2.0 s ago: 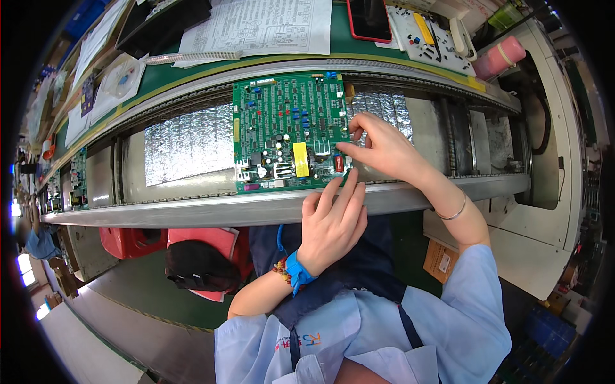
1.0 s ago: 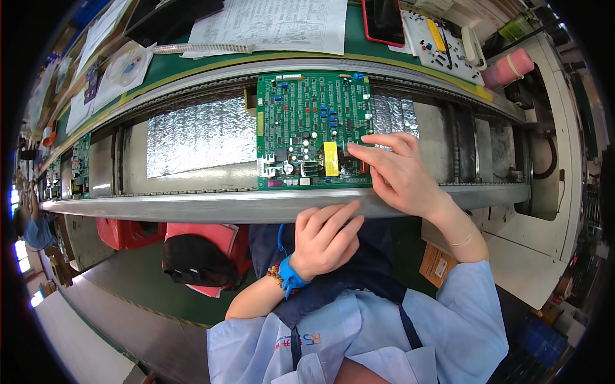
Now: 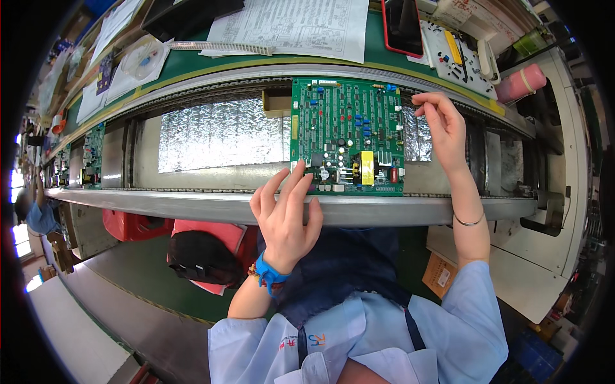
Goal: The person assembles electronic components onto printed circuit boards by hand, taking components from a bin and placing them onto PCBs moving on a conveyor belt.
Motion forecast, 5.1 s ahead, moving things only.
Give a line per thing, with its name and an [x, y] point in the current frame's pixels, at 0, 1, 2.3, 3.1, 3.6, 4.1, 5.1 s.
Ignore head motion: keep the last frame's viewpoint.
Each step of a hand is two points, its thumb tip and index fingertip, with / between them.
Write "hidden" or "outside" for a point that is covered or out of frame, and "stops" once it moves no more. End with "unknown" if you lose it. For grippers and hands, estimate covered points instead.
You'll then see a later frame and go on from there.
green circuit board with yellow transformer: [348, 135] [360, 135] [360, 139] [355, 137] [352, 138] stops
left hand: [303, 201]/[305, 175] [340, 181]/[356, 150] [315, 105]/[317, 102] [307, 99]/[322, 80] [323, 101]/[339, 83] [307, 93]/[323, 84] [329, 117]/[343, 112]
right hand: [426, 105]/[416, 100] [433, 121]/[429, 119] [421, 130]/[419, 131] [416, 131]/[412, 130] stops

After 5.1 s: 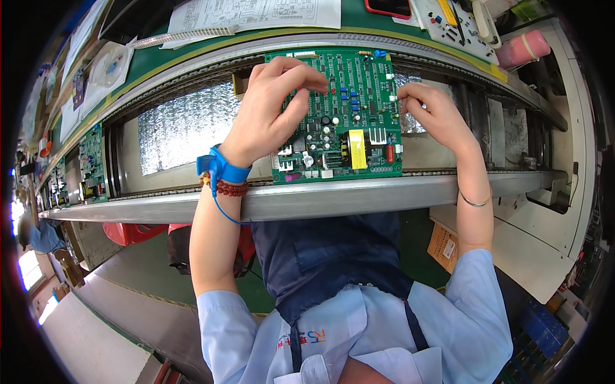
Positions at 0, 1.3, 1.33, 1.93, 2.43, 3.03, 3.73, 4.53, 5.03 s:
left hand: [304, 94]/[321, 86] [309, 89]/[323, 84] [309, 89]/[323, 84] [305, 85]/[317, 81] [308, 92]/[321, 88] [314, 97]/[330, 87] [282, 74]/[294, 70] [284, 74]/[293, 73] [267, 65]/[280, 63]
right hand: [408, 100]/[403, 99] [408, 100]/[403, 99] [408, 100]/[403, 99] [408, 101]/[401, 98] [408, 101]/[403, 99] [409, 100]/[401, 99] [408, 100]/[401, 98] [409, 99]/[403, 98] [424, 77]/[415, 70]

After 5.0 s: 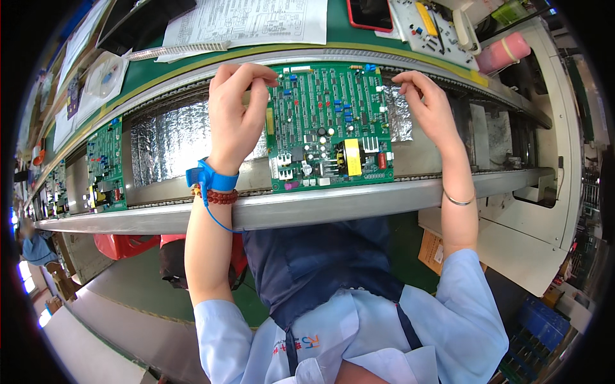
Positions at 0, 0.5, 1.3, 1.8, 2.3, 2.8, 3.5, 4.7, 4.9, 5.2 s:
green circuit board with yellow transformer: [329, 125] [318, 120] [419, 121] [478, 129] [502, 135] [511, 139] [523, 139] [555, 151] [555, 151] hidden
green circuit board with yellow transformer: [106, 165] [106, 165] [106, 165] [106, 165] [106, 165] [106, 165] [106, 165] [199, 135] [245, 127] [275, 127]
left hand: [262, 80]/[274, 78] [225, 71]/[239, 67] [224, 74]/[238, 73] [226, 76]/[238, 77] [227, 78]/[240, 76] [228, 78]/[241, 77] [215, 80]/[229, 75] [117, 160]/[139, 157] [151, 154]/[173, 149] [186, 155]/[204, 148]
right hand: [408, 89]/[400, 82] [278, 171]/[263, 151] [319, 156]/[324, 141] [405, 143]/[410, 131] [450, 138]/[458, 127] [468, 139]/[477, 130] [491, 141]/[501, 135] [453, 77]/[452, 66] [422, 69]/[420, 56] [411, 79]/[412, 77]

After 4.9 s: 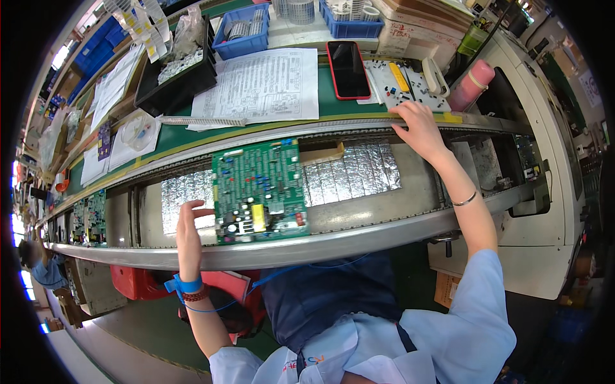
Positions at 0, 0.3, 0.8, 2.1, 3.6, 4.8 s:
green circuit board with yellow transformer: [259, 189] [275, 189] [252, 197] [288, 188] [310, 185] [306, 186]
left hand: [184, 205]/[201, 204] [215, 208]/[227, 204] [227, 228]/[226, 216] [292, 262]/[293, 248] [313, 251]/[314, 238] [328, 256]/[330, 242]
right hand: [397, 123]/[393, 113] [388, 135]/[389, 133] [279, 220]/[268, 215] [353, 140]/[350, 135] [368, 155]/[369, 161] [356, 163]/[361, 169]

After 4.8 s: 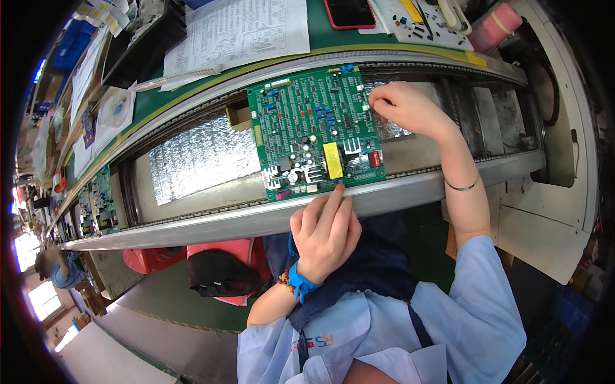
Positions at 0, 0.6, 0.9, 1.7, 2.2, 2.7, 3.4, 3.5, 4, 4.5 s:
green circuit board with yellow transformer: [316, 132] [311, 130] [312, 131] [310, 132] [315, 131] [311, 129] [322, 128] [324, 127] [331, 126] [339, 124]
left hand: [346, 214]/[347, 198] [381, 204]/[382, 182] [376, 202]/[377, 180] [386, 194]/[384, 183] [345, 209]/[351, 191] [315, 206]/[318, 188] [279, 209]/[282, 194] unknown
right hand: [374, 104]/[380, 110] [374, 117]/[369, 112] [365, 138]/[368, 115] [366, 146]/[370, 114] [353, 143]/[379, 112] [363, 103]/[367, 92] [369, 102]/[363, 89] [364, 93]/[360, 77] [363, 86]/[356, 68] [414, 113]/[414, 94]

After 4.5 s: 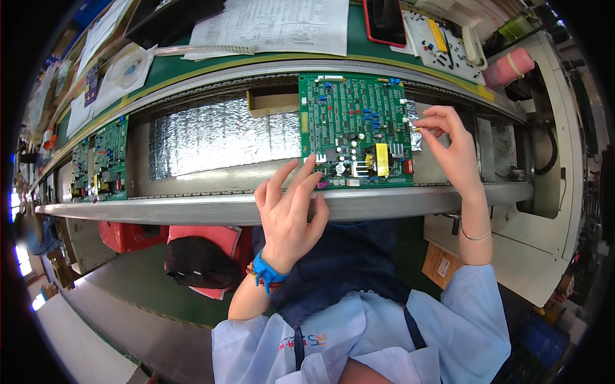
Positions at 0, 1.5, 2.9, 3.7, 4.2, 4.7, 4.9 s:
green circuit board with yellow transformer: [356, 129] [377, 133] [397, 133] [354, 132] [327, 130] [332, 130] [334, 130]
left hand: [312, 195]/[316, 175] [315, 179]/[320, 158] [347, 178]/[364, 145] [300, 157]/[305, 130] [286, 144]/[289, 120] [314, 140]/[328, 118] [292, 131]/[301, 107]
right hand: [422, 131]/[426, 114] [428, 137]/[433, 126] [453, 141]/[457, 130] [417, 144]/[416, 127] [394, 149]/[391, 126] [415, 127]/[409, 109] [419, 119]/[413, 102]

